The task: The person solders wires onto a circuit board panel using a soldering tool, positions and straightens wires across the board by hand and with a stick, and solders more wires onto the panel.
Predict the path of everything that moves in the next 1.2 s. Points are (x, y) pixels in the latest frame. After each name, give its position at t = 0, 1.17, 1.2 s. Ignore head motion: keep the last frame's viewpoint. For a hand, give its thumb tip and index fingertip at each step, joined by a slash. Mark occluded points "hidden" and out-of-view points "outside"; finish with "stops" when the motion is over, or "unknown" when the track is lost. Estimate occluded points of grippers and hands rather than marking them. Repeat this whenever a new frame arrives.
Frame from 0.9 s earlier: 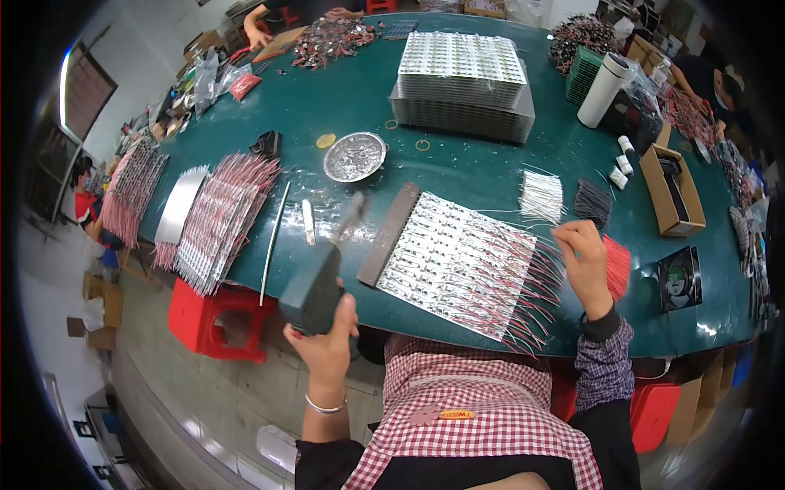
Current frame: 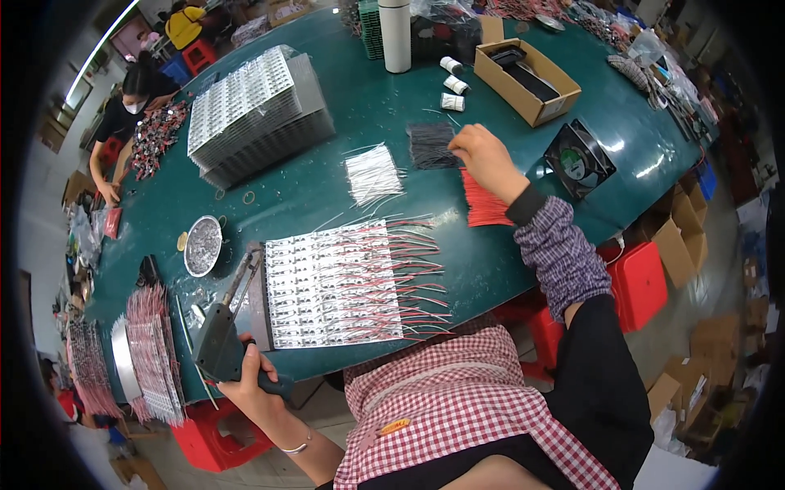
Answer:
dark green soldering gun: (221, 339) (257, 320) (258, 319)
left hand: (251, 347)/(238, 336) (281, 326)/(270, 316) (282, 325)/(271, 316)
right hand: (457, 152)/(456, 151) (454, 138)/(452, 134) (455, 138)/(453, 134)

